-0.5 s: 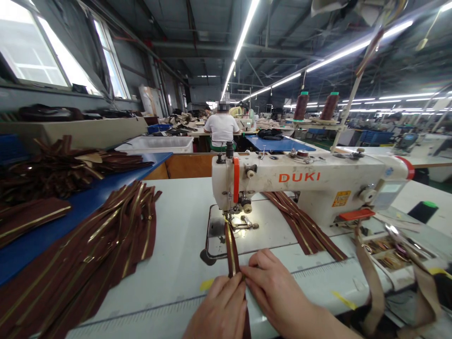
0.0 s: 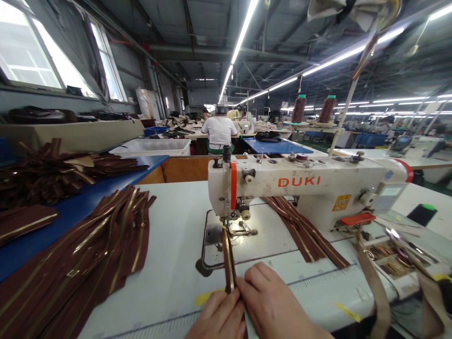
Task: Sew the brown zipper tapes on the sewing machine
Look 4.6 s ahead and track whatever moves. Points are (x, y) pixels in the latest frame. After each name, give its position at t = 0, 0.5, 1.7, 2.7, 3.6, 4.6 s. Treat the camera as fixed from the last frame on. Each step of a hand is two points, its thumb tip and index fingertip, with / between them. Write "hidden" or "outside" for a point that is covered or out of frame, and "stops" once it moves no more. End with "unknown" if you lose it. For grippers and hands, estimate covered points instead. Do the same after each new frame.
brown zipper tape with gold teeth: (232, 291) (233, 290) (236, 307) (235, 297) (230, 284) (213, 290)
right hand: (242, 301)/(238, 299) (243, 306)/(238, 299) (247, 301)/(242, 297) (245, 293)/(243, 291) (237, 247)/(235, 246) (243, 241)/(238, 245)

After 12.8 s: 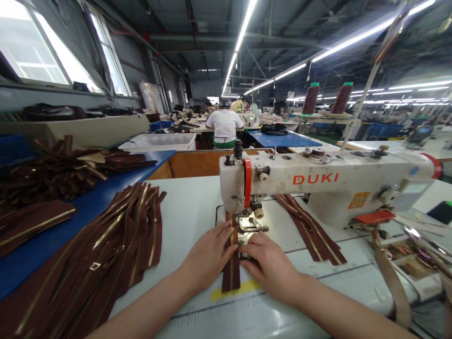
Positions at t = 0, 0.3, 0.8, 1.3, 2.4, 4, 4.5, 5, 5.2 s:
right hand: (244, 263)/(237, 259) (248, 258)/(240, 257) (248, 253)/(241, 253) (243, 246)/(237, 246) (253, 228)/(248, 233) unknown

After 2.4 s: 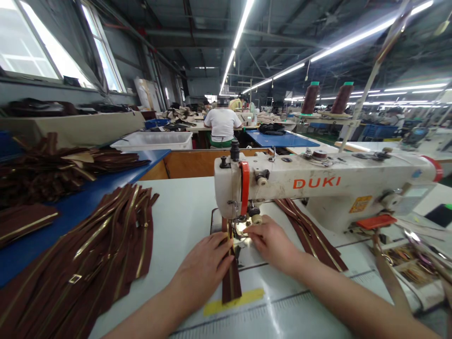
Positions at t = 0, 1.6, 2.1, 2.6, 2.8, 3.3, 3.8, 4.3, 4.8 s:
left hand: (230, 253)/(235, 243) (233, 253)/(238, 241) (236, 253)/(238, 240) (235, 254)/(237, 241) (235, 258)/(238, 243) (235, 265)/(239, 248) (236, 277)/(239, 250) (238, 265)/(237, 243) (239, 264)/(238, 243)

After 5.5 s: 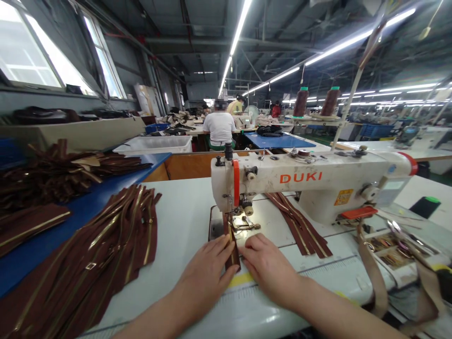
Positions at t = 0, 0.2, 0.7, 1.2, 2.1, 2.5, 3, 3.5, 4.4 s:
brown zipper tape with gold teeth: (230, 237) (230, 239) (231, 243) (231, 245) (231, 242) (231, 242) (229, 240) (229, 228) (228, 225)
left hand: (233, 265)/(236, 245) (231, 280)/(239, 265) (230, 287)/(241, 275) (229, 289)/(242, 278) (232, 288)/(243, 272) (232, 290)/(242, 272) (233, 285)/(242, 268) (234, 255)/(239, 246) (229, 248)/(231, 237)
right hand: (245, 258)/(240, 260) (248, 271)/(241, 274) (247, 276)/(239, 279) (245, 282)/(240, 279) (240, 243)/(236, 244) (237, 249)/(241, 256) (236, 249)/(238, 255) (236, 238)/(237, 242) (237, 238)/(236, 240)

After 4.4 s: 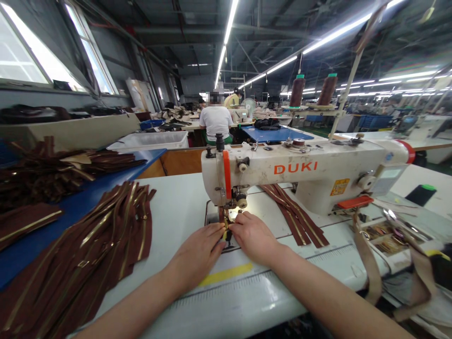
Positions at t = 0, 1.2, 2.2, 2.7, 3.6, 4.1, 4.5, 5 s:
brown zipper tape with gold teeth: (222, 219) (212, 224) (192, 276) (199, 280) (202, 249) (147, 279) (149, 277) (151, 276)
left hand: (224, 241)/(226, 230) (209, 253)/(215, 241) (227, 268)/(226, 274) unknown
right hand: (232, 231)/(231, 234) (236, 228)/(232, 234) (241, 259)/(240, 265) (198, 262)/(206, 264) (215, 232)/(215, 237) (225, 231)/(223, 236) (230, 242)/(226, 244) (230, 236)/(229, 242)

